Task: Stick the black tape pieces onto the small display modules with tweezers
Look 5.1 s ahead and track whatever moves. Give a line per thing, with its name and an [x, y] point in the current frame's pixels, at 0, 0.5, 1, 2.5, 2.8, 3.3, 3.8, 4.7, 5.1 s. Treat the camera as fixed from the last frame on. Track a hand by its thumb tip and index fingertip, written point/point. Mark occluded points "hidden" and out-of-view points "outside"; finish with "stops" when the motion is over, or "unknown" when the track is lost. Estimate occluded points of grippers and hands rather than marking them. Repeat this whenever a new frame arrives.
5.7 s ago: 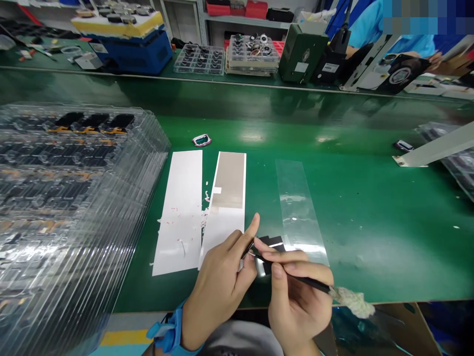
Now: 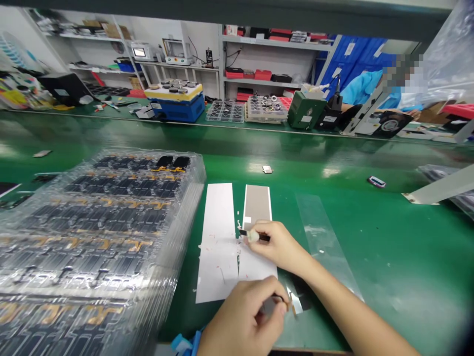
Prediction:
black tweezers with a wad of tape: [256, 236] [270, 239] [282, 240] [281, 245] [279, 235] [282, 225] [279, 227] [321, 232] [329, 272]
small display module: [278, 301] [252, 275] [245, 266] [247, 268] [249, 268] [263, 274] [263, 269] [264, 261] [261, 267]
grey square tape piece: hidden hidden hidden hidden hidden [246, 239] [246, 239] [267, 238] [263, 268]
left hand: [279, 301]/[286, 314] [259, 268]/[259, 271] [250, 260]/[247, 264] [248, 261]/[246, 264] [250, 262]/[248, 265] [272, 280]/[273, 262] [278, 278]/[274, 258] [266, 264]/[270, 260] [256, 255]/[264, 261]
right hand: [252, 243]/[253, 250] [249, 247]/[260, 256] [255, 254]/[260, 266] [251, 263]/[254, 270] [264, 241]/[263, 255] [263, 228]/[267, 231] [261, 229]/[263, 232] [293, 235]/[295, 235] [301, 266]/[304, 269]

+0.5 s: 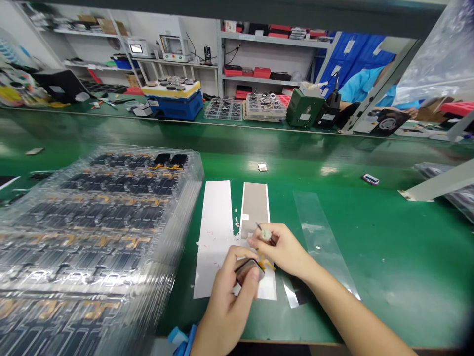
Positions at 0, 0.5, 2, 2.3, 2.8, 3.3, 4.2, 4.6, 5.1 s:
black tweezers with a wad of tape: [267, 235] [278, 236] [278, 241] [275, 232] [279, 222] [276, 224] [316, 228] [324, 267] [326, 270]
small display module: [249, 270] [242, 262] [244, 263] [245, 264] [260, 269] [260, 265] [260, 257] [257, 263] [259, 264]
grey square tape piece: hidden hidden hidden hidden [244, 236] [244, 236] [263, 234] [259, 263] [262, 267]
left hand: [256, 263]/[256, 266] [246, 256]/[244, 260] [244, 257]/[243, 260] [247, 258]/[245, 261] [269, 275]/[269, 258] [275, 273]/[271, 254] [262, 260]/[267, 256] [252, 250]/[260, 257] [253, 253]/[260, 260]
right hand: [246, 243]/[257, 252] [252, 250]/[256, 262] [247, 259]/[251, 266] [260, 238]/[259, 251] [260, 225]/[264, 228] [258, 226]/[261, 229] [289, 231]/[291, 232] [296, 261]/[299, 264] [297, 263]/[302, 265]

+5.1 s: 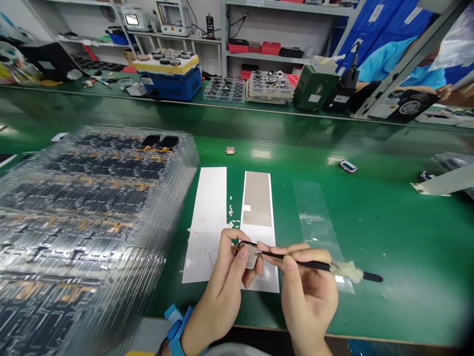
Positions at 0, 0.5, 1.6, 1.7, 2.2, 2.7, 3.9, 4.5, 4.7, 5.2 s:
black tweezers with a wad of tape: [320, 266] [320, 266] [347, 280] [346, 283] [343, 279] [349, 278] [349, 304] [345, 295] [345, 295] [341, 298]
small display module: [249, 254] [248, 255] [294, 286] [296, 286] [295, 286] [295, 286] [273, 268] [274, 258] stops
small black tape piece: hidden hidden hidden hidden hidden [300, 279] [276, 266] [275, 261] stops
left hand: [243, 243]/[250, 250] [244, 243]/[250, 250] [289, 292]/[294, 297] [289, 293]/[295, 299] [287, 294]/[292, 299] [287, 293]/[292, 299] [271, 263]/[280, 231] [270, 263]/[275, 228] stops
right hand: [289, 255]/[293, 259] [291, 256]/[293, 259] [319, 282]/[321, 281] [319, 284]/[319, 283] [318, 281]/[319, 283] [324, 278]/[325, 277] [308, 281]/[323, 291] [302, 274]/[316, 281] stops

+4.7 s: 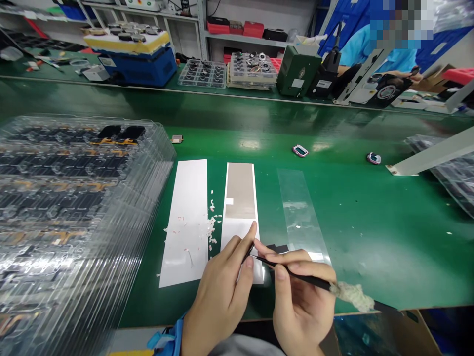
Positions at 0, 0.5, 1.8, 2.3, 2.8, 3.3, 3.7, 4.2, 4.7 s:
black tweezers with a wad of tape: [321, 283] [318, 286] [318, 288] [319, 286] [269, 252] [262, 133] [287, 183] [312, 234] [262, 288]
small display module: [250, 253] [250, 252] [254, 255] [252, 255] [207, 259] [253, 142] [234, 138] stops
small display module: [108, 132] [108, 132] [108, 132] [108, 132] [108, 132] [108, 132] [112, 134] [70, 142] [201, 263]
left hand: [249, 255]/[256, 220] [250, 258]/[256, 221] [250, 257]/[259, 221] [251, 254]/[259, 220] [226, 248]/[226, 208] outside/[35, 145] [125, 128]/[111, 130] [78, 156]/[100, 150] [211, 259]/[218, 261]
right hand: [282, 265]/[294, 272] [281, 267]/[293, 276] [280, 271]/[291, 279] [281, 268]/[289, 276] [242, 238]/[247, 244] [257, 138]/[263, 140] [265, 180]/[278, 188] [269, 215]/[279, 228] [230, 257]/[227, 250]

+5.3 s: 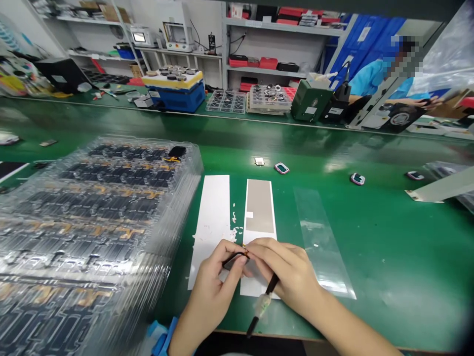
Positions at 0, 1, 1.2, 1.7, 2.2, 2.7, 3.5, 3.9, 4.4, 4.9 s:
black tweezers with a wad of tape: [267, 295] [272, 240] [273, 240] [275, 251] [276, 254] [275, 249] [291, 261] [280, 246] [279, 243] [278, 240]
left hand: [243, 255]/[246, 259] [238, 255]/[236, 259] [238, 254]/[236, 259] [233, 255]/[235, 261] [235, 256]/[234, 261] [241, 257]/[235, 260] [231, 253]/[232, 258] [241, 262]/[234, 260] [241, 262]/[234, 260] [239, 261]/[239, 258]
right hand: [256, 256]/[245, 250] [238, 252]/[242, 264] [238, 254]/[243, 263] [239, 254]/[240, 263] [239, 255]/[241, 263] [239, 253]/[241, 262] [252, 254]/[252, 258] [243, 260]/[246, 265] [241, 259]/[245, 267] [241, 263]/[250, 265]

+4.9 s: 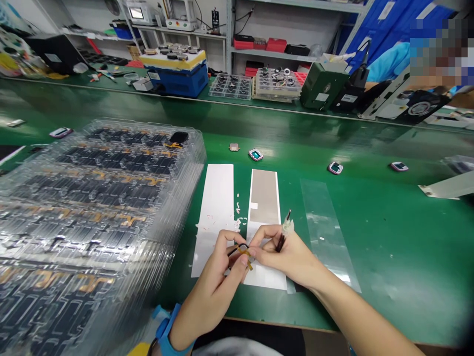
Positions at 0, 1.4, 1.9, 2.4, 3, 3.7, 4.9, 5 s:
black tweezers with a wad of tape: [284, 232] [315, 218] [366, 243] [341, 271] [339, 270] [373, 270] [407, 306] [422, 324]
small display module: [238, 254] hidden [268, 243] [270, 252] [268, 251] [271, 257] [290, 277] [293, 277]
grey square tape piece: hidden [276, 227] [296, 239] [272, 252] [271, 253] hidden hidden hidden
left hand: [243, 252]/[243, 248] [271, 256]/[285, 247] [274, 244]/[277, 243] [266, 239]/[273, 245] [265, 241]/[274, 251] [279, 256]/[274, 263] [297, 280]/[300, 284] [298, 278]/[304, 277]
right hand: [245, 254]/[255, 256] [293, 218]/[298, 220] [333, 235]/[339, 236] [309, 257]/[317, 263] [308, 257]/[317, 263] [332, 261]/[342, 263] [360, 292]/[375, 298] [364, 300]/[385, 309]

